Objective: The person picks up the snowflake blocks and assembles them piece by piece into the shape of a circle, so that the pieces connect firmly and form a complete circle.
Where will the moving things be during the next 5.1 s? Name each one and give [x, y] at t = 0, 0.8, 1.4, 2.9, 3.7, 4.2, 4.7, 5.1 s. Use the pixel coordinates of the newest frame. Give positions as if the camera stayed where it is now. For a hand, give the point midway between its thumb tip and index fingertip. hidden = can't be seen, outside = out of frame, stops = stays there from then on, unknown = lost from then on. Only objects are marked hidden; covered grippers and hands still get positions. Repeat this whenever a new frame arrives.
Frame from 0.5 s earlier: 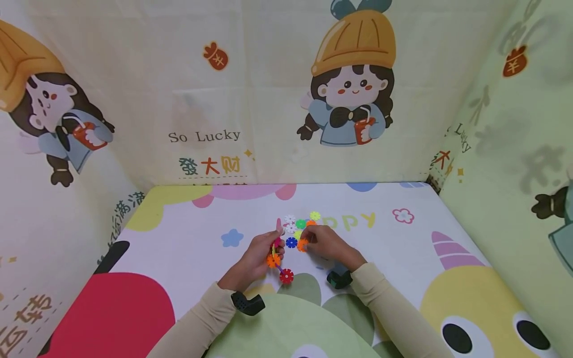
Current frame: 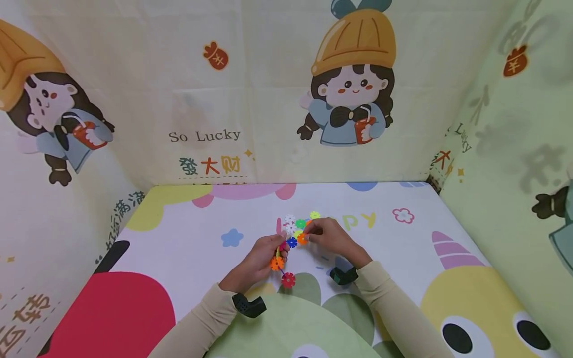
orange snowflake block: [303, 239] [303, 234] [300, 234] [283, 234] [284, 238] stops

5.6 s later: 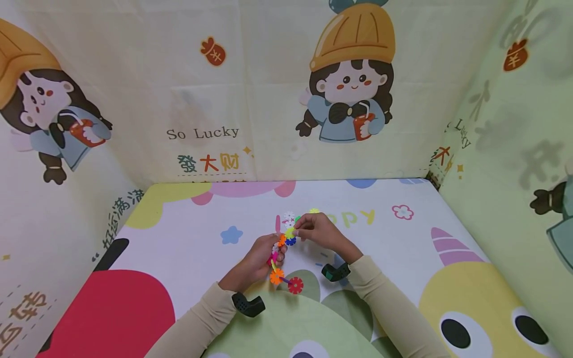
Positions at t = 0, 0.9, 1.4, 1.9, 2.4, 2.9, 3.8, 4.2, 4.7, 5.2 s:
orange snowflake block: [282, 240] [282, 242] [278, 243] [270, 245] [271, 247] [270, 249] [276, 251] stops
yellow snowflake block: [291, 233] [288, 237] [285, 236] [274, 235] [276, 238] [274, 240] [282, 240] [281, 242] hidden hidden

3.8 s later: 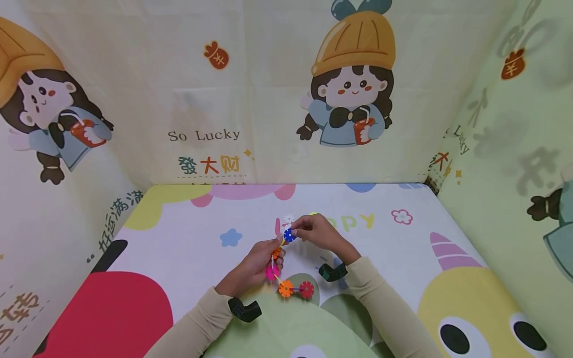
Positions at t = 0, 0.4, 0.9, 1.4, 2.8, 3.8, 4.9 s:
right hand: [292, 233] [290, 236] [288, 236] [287, 236] [320, 216] [311, 218] [313, 225]

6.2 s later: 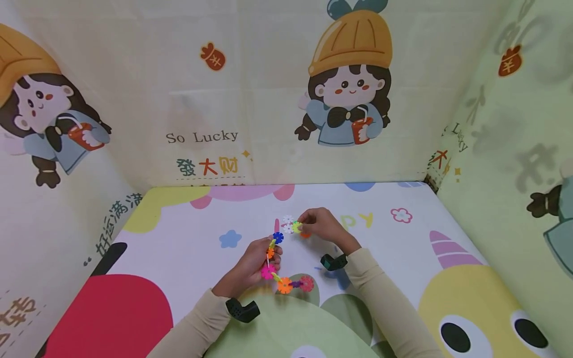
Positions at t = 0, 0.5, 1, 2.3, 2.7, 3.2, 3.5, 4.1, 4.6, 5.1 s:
multicolored snowflake block chain: [269, 272] [267, 273] [269, 273] [268, 279] [274, 283] [276, 283] stops
orange snowflake block: [270, 254] [269, 254] [271, 254] [264, 260] [265, 265] [265, 270] [266, 270] stops
yellow snowflake block: [272, 245] [272, 244] [275, 244] [265, 248] [266, 255] hidden hidden hidden hidden hidden
blue snowflake block: [278, 238] [279, 238] [281, 238] [269, 239] [266, 246] [267, 250] [270, 251] stops
yellow snowflake block: [296, 228] [292, 231] [289, 233] [278, 233] [275, 237] [272, 239] [273, 241] stops
orange snowflake block: [305, 235] [305, 235] [305, 235] [305, 235] [305, 235] [305, 234] [303, 233] [290, 231] [288, 236] [285, 237]
right hand: [298, 228] [295, 232] [292, 235] [307, 230] [307, 232] [305, 236] [304, 231] [291, 231] [288, 234] [284, 236]

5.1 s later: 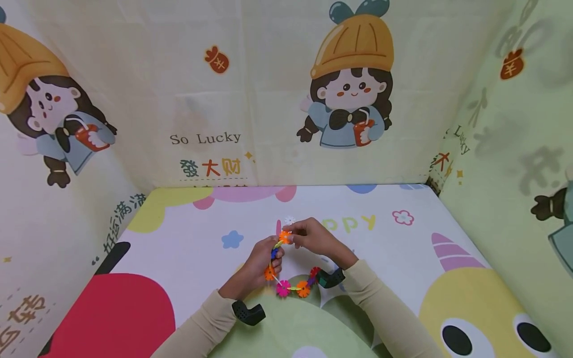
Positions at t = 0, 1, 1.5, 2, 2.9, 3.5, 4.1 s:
yellow snowflake block: [278, 244] [272, 250] [270, 253] [270, 253] [274, 248] [276, 250] hidden
orange snowflake block: [286, 237] [283, 240] [276, 244] [276, 244] [280, 242] stops
green snowflake block: [300, 225] [300, 225] [299, 225] [301, 226] [294, 232] [289, 236] [286, 240]
right hand: [286, 236] [306, 221] [301, 223] [301, 227] [297, 233] [292, 238] [291, 244]

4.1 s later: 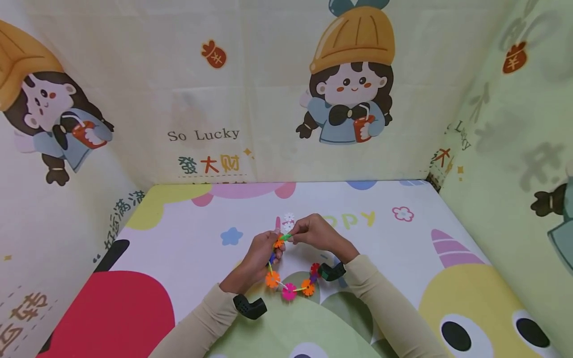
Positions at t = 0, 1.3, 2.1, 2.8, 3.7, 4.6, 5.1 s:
multicolored snowflake block chain: [280, 286] [283, 281] [283, 280] [286, 278] stops
orange snowflake block: [272, 279] [283, 281] [283, 280] [286, 278] stops
green snowflake block: [286, 238] [275, 239] [272, 237] [277, 235] [279, 237] [276, 238] [273, 240]
right hand: [291, 241] [291, 224] [292, 231] [286, 223] [286, 226] [280, 227] [293, 216]

